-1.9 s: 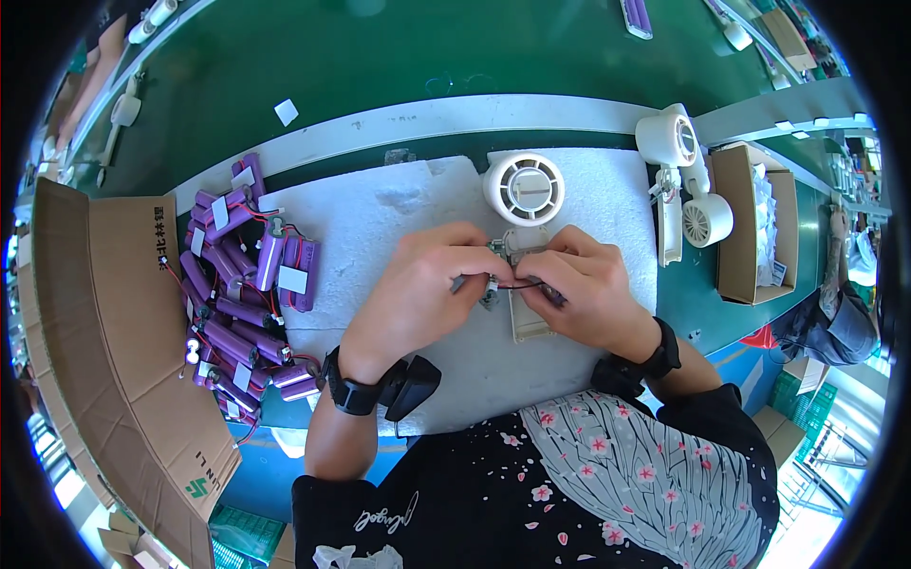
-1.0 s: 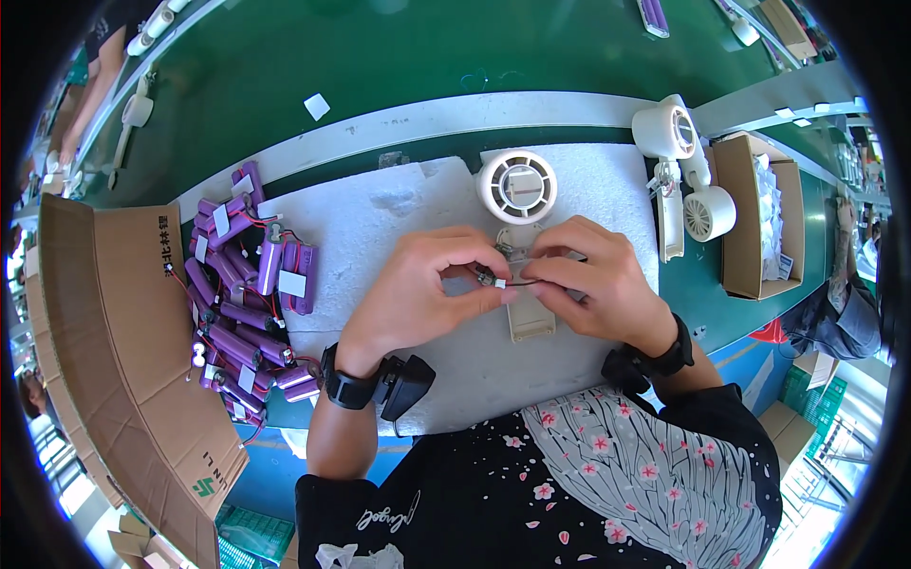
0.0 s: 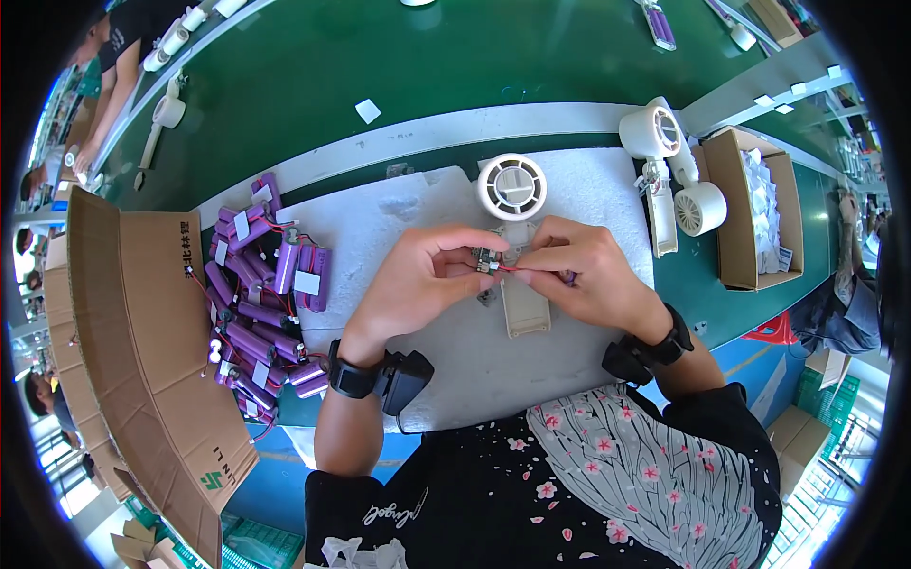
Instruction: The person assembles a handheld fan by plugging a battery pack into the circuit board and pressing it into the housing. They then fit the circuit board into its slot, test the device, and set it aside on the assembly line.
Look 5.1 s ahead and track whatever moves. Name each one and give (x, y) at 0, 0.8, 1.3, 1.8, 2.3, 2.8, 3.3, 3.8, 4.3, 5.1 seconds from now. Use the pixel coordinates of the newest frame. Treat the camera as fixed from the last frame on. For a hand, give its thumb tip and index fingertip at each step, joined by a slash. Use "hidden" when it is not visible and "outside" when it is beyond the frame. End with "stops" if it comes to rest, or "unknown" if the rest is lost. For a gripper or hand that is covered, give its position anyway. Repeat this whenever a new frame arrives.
small green circuit board: (487, 262) (491, 254) (495, 252) (517, 251) (527, 251) (527, 252) (524, 253) (519, 261) (517, 258) (527, 246)
left hand: (491, 282)/(506, 248) (492, 280)/(493, 241) (490, 279)/(503, 239) (501, 273)/(516, 229) (498, 273)/(511, 241) (496, 270)/(510, 247) (516, 278)/(513, 239) (514, 282)/(511, 243) (516, 278)/(510, 242) (502, 264)/(525, 241)
right hand: (528, 278)/(519, 269) (529, 271)/(526, 267) (528, 279)/(528, 277) (522, 275)/(518, 225) (528, 273)/(520, 229) (526, 269)/(519, 231) (534, 265)/(531, 235) (540, 270)/(528, 251) (538, 262)/(532, 244) (543, 289)/(553, 245)

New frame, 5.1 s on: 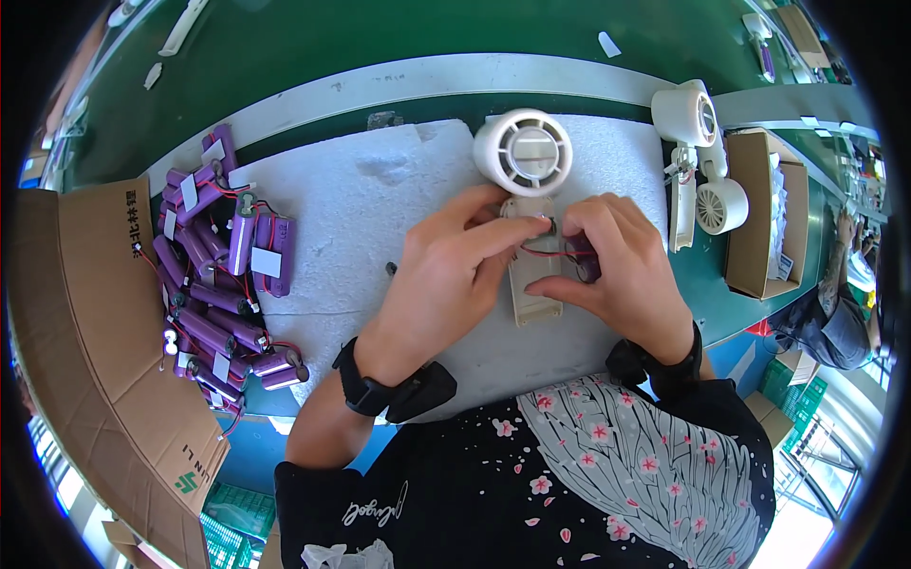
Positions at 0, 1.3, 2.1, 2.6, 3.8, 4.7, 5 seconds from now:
white handheld fan with open handle: (528, 203) (514, 187) (514, 185) (505, 183) (509, 186) (484, 199) (499, 201)
purple battery pack: (584, 256) (572, 238) (578, 217) (579, 285) (527, 279) (511, 271) (520, 270)
small green circuit board: (535, 225) (514, 215) (517, 215) (509, 212) (520, 217) (503, 218) (510, 224)
white adhesive backing paper: hidden (590, 228) (712, 44) stops
left hand: (503, 242)/(535, 219) (495, 230)/(520, 199) (493, 235)/(522, 203) (486, 232)/(515, 191) (497, 231)/(523, 196) (495, 235)/(511, 201) (497, 242)/(511, 203)
right hand: (546, 273)/(567, 227) (601, 250)/(603, 239) (640, 197)/(639, 135) (585, 317)/(550, 239) (544, 313)/(523, 248) (533, 305)/(550, 285) (535, 310)/(554, 293)

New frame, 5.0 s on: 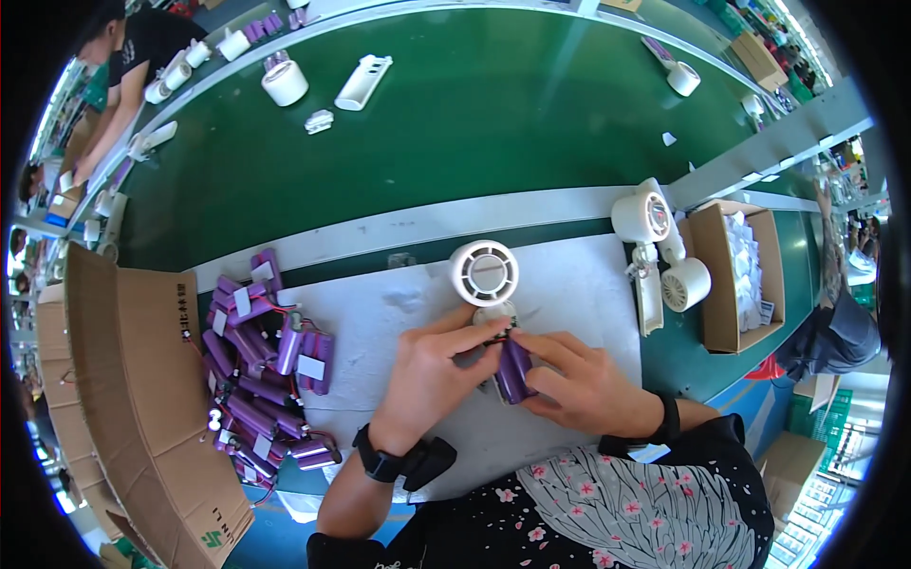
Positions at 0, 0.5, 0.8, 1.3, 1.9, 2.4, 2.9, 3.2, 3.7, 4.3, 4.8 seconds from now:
white handheld fan with open handle: (494, 316) (491, 313) (493, 317) (490, 326) (594, 138) stops
purple battery pack: (514, 370) (510, 362) (509, 367) (503, 385) (594, 136) stops
white handheld fan with open handle: (643, 256) (643, 256) (643, 256) (643, 256) (643, 254) (526, 349) (523, 341) (522, 348) (520, 335) stops
purple battery pack: (313, 361) (313, 361) (313, 361) (313, 361) hidden hidden (326, 355) (474, 365) (579, 323) (551, 382) (550, 382)
small green circuit board: hidden hidden hidden hidden hidden (493, 370) (493, 370) (493, 370) (493, 348) (507, 363) (503, 350)
left hand: (493, 349)/(501, 318) (503, 366)/(503, 312) (504, 364)/(503, 311) (512, 359)/(515, 306) (385, 331)/(364, 290) (355, 342)/(344, 297) (334, 368)/(317, 326) (491, 398)/(443, 324) (511, 373)/(511, 304) (502, 384)/(517, 347) (491, 382)/(512, 368)
right hand: (531, 400)/(542, 385) (521, 388)/(524, 351) (512, 366)/(510, 334) (535, 388)/(512, 345) (643, 235)/(644, 182) (533, 338)/(522, 278) (528, 332)/(524, 268) (539, 370)/(533, 321) (534, 331)/(553, 318) (524, 376)/(536, 364) (535, 377)/(538, 368)

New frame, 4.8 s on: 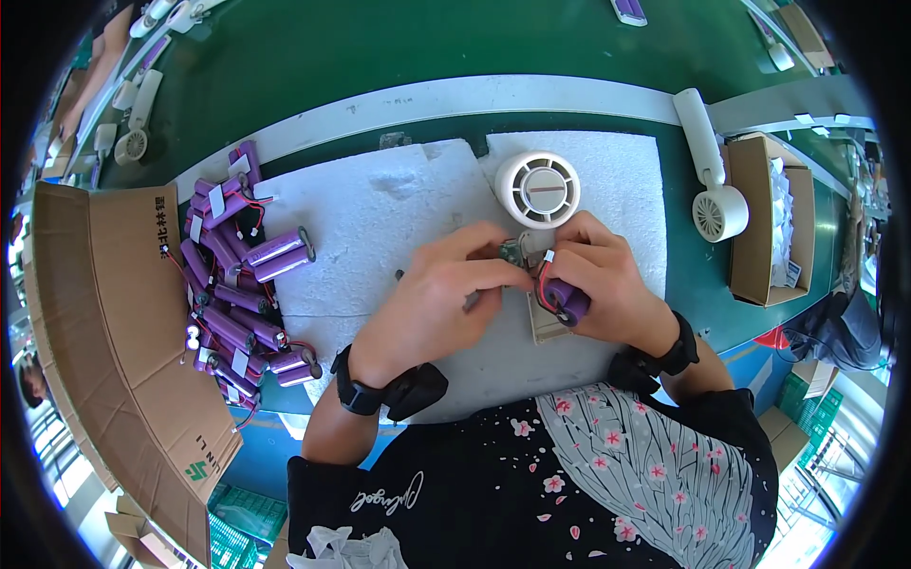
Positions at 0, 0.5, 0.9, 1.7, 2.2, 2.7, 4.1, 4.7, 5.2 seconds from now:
purple battery pack: (565, 299) (573, 304) (578, 328) (583, 257) (581, 258) (590, 279) (584, 277) (591, 271) (591, 281)
small green circuit board: (512, 255) (505, 270) (521, 282) (511, 270) (506, 264) (521, 260) (545, 257) (540, 254) (535, 264)
left hand: (496, 291)/(521, 276) (503, 299)/(516, 280) (524, 296)/(543, 276) (508, 282)/(512, 262) (499, 288)/(519, 243) (505, 284)/(524, 246) (511, 275)/(527, 250) (522, 282)/(535, 239) (526, 286)/(531, 248)
right hand: (547, 291)/(551, 280) (543, 298)/(554, 282) (540, 341)/(549, 310) (545, 278)/(541, 265) (545, 291)/(541, 279) (550, 293)/(551, 281) (544, 274)/(542, 239) (549, 262)/(554, 234) (555, 276)/(554, 257)

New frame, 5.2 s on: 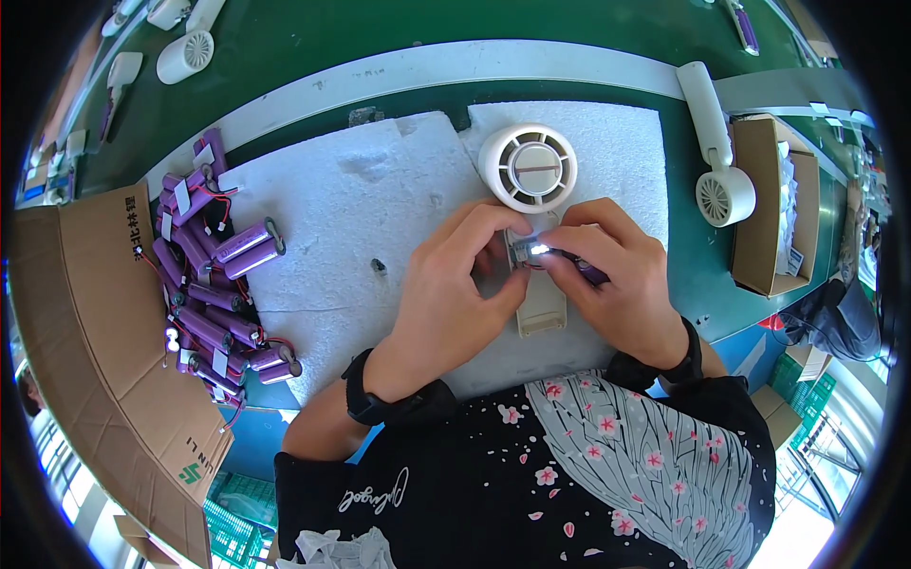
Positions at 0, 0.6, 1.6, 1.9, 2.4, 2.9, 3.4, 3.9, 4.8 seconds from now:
white handheld fan with open handle: (534, 219) (535, 222) (503, 189) (502, 194) (502, 193) (504, 196) (499, 195) (494, 181) (493, 183)
purple battery pack: (588, 270) (586, 267) (580, 222) (569, 224) (560, 223) (564, 225) (576, 227) (570, 226) (571, 291)
small green circuit board: (525, 249) (525, 249) (514, 215) (508, 219) (505, 215) (507, 220) (507, 219) (508, 203) (514, 208)
white adhesive backing paper: hidden hidden (588, 224) (584, 227) (578, 225) (584, 226) (617, 209) (713, 38) (713, 38)
left hand: (516, 272)/(522, 231) (518, 267)/(520, 233) (485, 238)/(516, 202) (483, 245)/(510, 208) (480, 239)/(509, 204) (483, 241)/(509, 204) (496, 235)/(520, 201) (483, 223)/(511, 187) (500, 238)/(511, 196)
right hand: (548, 261)/(547, 241) (555, 257)/(543, 235) (594, 236)/(589, 192) (588, 245)/(589, 229) (578, 249)/(585, 236) (579, 248)/(589, 241) (642, 217)/(646, 208) (564, 246)/(547, 178) (588, 345)/(535, 231)

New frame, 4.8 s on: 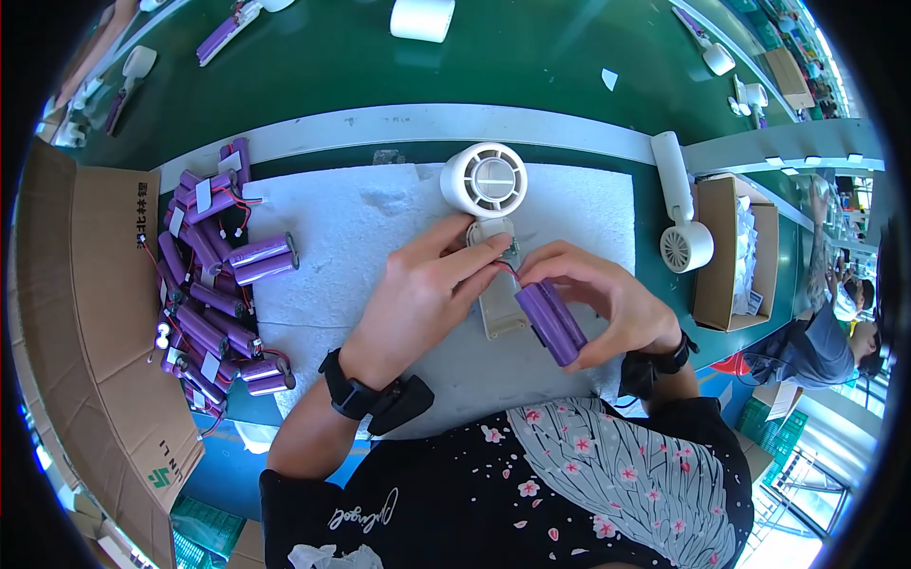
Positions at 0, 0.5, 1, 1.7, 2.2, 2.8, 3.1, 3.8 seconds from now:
purple battery pack: (551, 321) (514, 311) (504, 304) stops
left hand: (490, 277)/(504, 241) (489, 272)/(503, 242) (483, 273)/(505, 241) (486, 269)/(503, 239) (488, 303)/(507, 239) (491, 303)/(504, 235) (488, 297)/(502, 232) (484, 296)/(500, 231)
right hand: (564, 371)/(522, 272) (525, 359)/(507, 275) (517, 347)/(503, 284) (526, 338)/(512, 296) (511, 331)/(530, 302) (510, 330)/(506, 261) (506, 325)/(495, 257) (503, 330)/(492, 269)

